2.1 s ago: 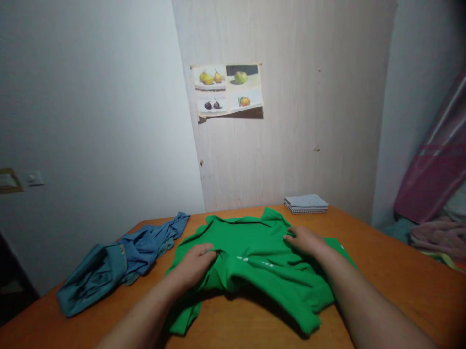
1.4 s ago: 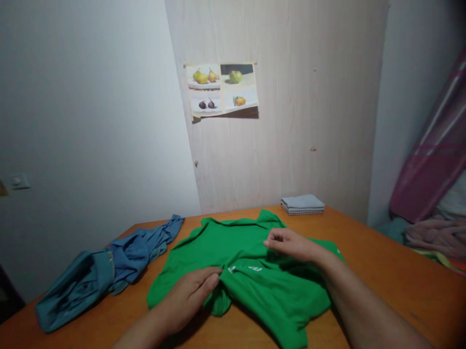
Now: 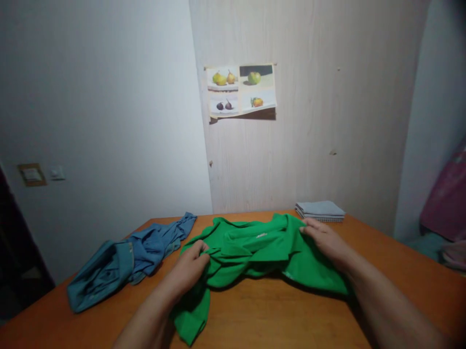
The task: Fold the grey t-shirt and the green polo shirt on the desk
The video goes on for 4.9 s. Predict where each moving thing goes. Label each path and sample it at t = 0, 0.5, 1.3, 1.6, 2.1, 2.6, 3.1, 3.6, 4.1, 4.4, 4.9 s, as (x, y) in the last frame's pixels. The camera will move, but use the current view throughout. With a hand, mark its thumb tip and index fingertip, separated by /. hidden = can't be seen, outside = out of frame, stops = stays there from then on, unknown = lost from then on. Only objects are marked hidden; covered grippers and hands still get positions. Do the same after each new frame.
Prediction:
green polo shirt: (253, 260) (246, 263) (257, 263) (257, 263) (258, 261) (258, 261) (254, 268) stops
left hand: (209, 254)/(209, 257) (192, 244)/(191, 242) (248, 268)/(244, 269) (248, 267)/(244, 271) (260, 289)/(248, 276) (244, 278)/(244, 283) (255, 298)/(252, 308) (229, 247)/(229, 253) (229, 275)/(228, 283) (236, 272)/(228, 276) (242, 254)/(243, 258)
right hand: (300, 229)/(298, 232) (300, 230)/(297, 235) (290, 232)/(286, 229) (285, 234)/(287, 219) (283, 233)/(280, 223) (281, 234)/(283, 226) (289, 237)/(292, 245) (287, 242)/(281, 240) (279, 251)/(272, 242) (277, 257)/(271, 250) (276, 257)/(272, 253)

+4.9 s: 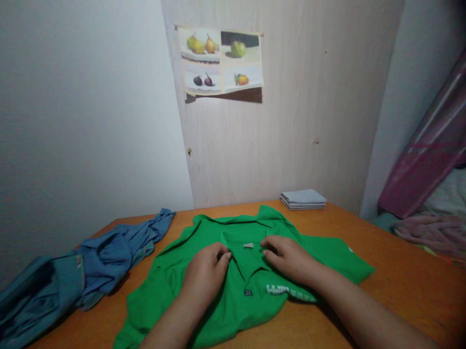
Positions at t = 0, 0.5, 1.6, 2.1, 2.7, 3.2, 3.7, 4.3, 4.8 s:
green polo shirt: (242, 271) (247, 269) (248, 264) (249, 267) (248, 269) (245, 269) (246, 272) stops
left hand: (228, 254)/(229, 258) (242, 273)/(236, 262) (258, 277)/(248, 276) (260, 302)/(248, 268) (262, 304)/(251, 269) (251, 300)/(247, 274) (237, 294)/(244, 282) (246, 300)/(245, 280) (250, 301)/(247, 267)
right hand: (266, 252)/(261, 249) (264, 255)/(260, 251) (267, 269)/(262, 262) (262, 252)/(260, 251) (257, 268)/(254, 271) (255, 283)/(248, 276) (256, 280)/(253, 278) (254, 283)/(246, 276) (256, 260)/(253, 261)

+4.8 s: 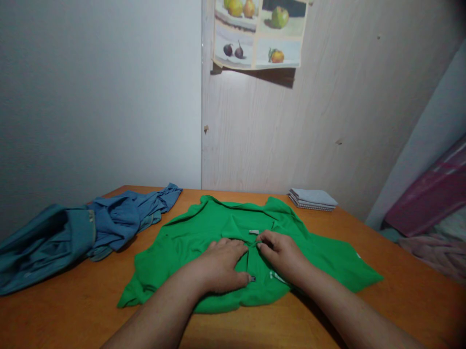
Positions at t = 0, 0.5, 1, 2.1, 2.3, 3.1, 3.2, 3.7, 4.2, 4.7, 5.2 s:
left hand: (251, 281)/(250, 251) (252, 281)/(251, 253) (249, 279)/(255, 253) (251, 275)/(258, 252) (251, 275)/(258, 252) (251, 275)/(258, 252) (251, 275)/(257, 252) (251, 274)/(257, 252) (251, 274)/(257, 253) (260, 262)/(261, 240) (264, 263)/(260, 250)
right hand: (260, 246)/(257, 246) (258, 253)/(253, 251) (261, 260)/(246, 255) (271, 237)/(274, 214) (266, 245)/(267, 220) (263, 243)/(265, 241) (263, 242)/(265, 241) (263, 242)/(262, 241) (265, 246)/(269, 254) (283, 227)/(278, 218) (277, 228)/(273, 225)

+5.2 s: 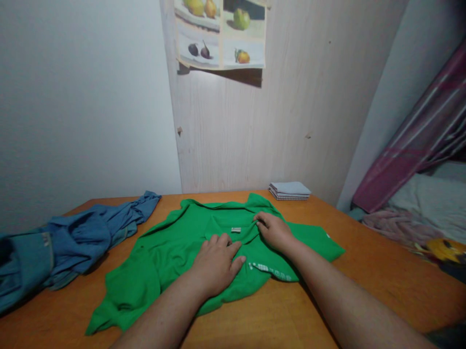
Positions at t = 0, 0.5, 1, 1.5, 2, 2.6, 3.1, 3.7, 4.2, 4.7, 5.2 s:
green polo shirt: (240, 250) (238, 243) (236, 241) (231, 254) (223, 257) (224, 256) (223, 256) (228, 257) (232, 257) stops
left hand: (245, 259)/(243, 247) (245, 259)/(244, 246) (244, 269)/(243, 254) (226, 252)/(229, 252) (198, 239)/(201, 239) (212, 235)/(214, 222) (210, 246)/(215, 246) (223, 252)/(227, 245) (228, 255)/(236, 247) (235, 262)/(236, 251) (228, 256)/(234, 250)
right hand: (258, 224)/(254, 221) (251, 243)/(253, 237) (247, 246)/(237, 244) (236, 252)/(231, 248) (236, 253)/(231, 248) (237, 252)/(231, 247) (237, 253)/(232, 248) (244, 249)/(235, 246) (248, 243)/(239, 242) (240, 251)/(238, 247) (245, 249)/(238, 245)

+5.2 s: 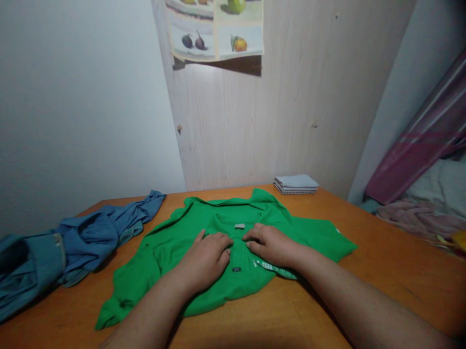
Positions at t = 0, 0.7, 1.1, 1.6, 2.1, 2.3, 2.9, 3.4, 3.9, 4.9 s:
left hand: (231, 253)/(238, 247) (235, 261)/(241, 252) (234, 261)/(241, 250) (234, 259)/(240, 249) (234, 260)/(240, 250) (234, 260)/(240, 249) (235, 259)/(240, 249) (235, 261)/(240, 249) stops
right hand: (249, 245)/(242, 241) (261, 229)/(255, 232) (259, 231)/(254, 234) (259, 237)/(254, 237) (262, 231)/(258, 233) (260, 235)/(255, 237) (265, 229)/(262, 232) (258, 235)/(254, 238) (258, 238)/(255, 240) (263, 223)/(259, 224)

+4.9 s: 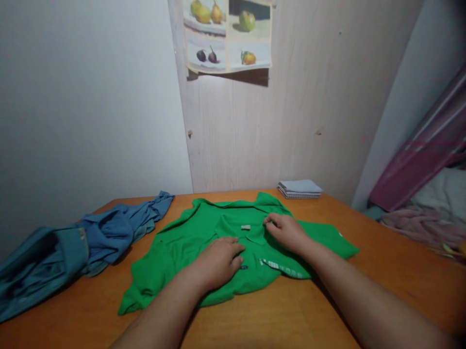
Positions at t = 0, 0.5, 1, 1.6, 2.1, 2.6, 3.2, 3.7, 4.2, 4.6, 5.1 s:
left hand: (244, 261)/(247, 252) (242, 256)/(246, 250) (251, 282)/(244, 248) (251, 297)/(247, 249) stops
right hand: (268, 225)/(264, 226) (267, 225)/(263, 226) (263, 230)/(258, 231) (251, 263)/(247, 270) (250, 268)/(248, 272) (251, 276)/(251, 274) (247, 269)/(253, 270) (248, 265)/(253, 266) (247, 260)/(253, 263) (249, 264)/(249, 270) (251, 260)/(250, 268)

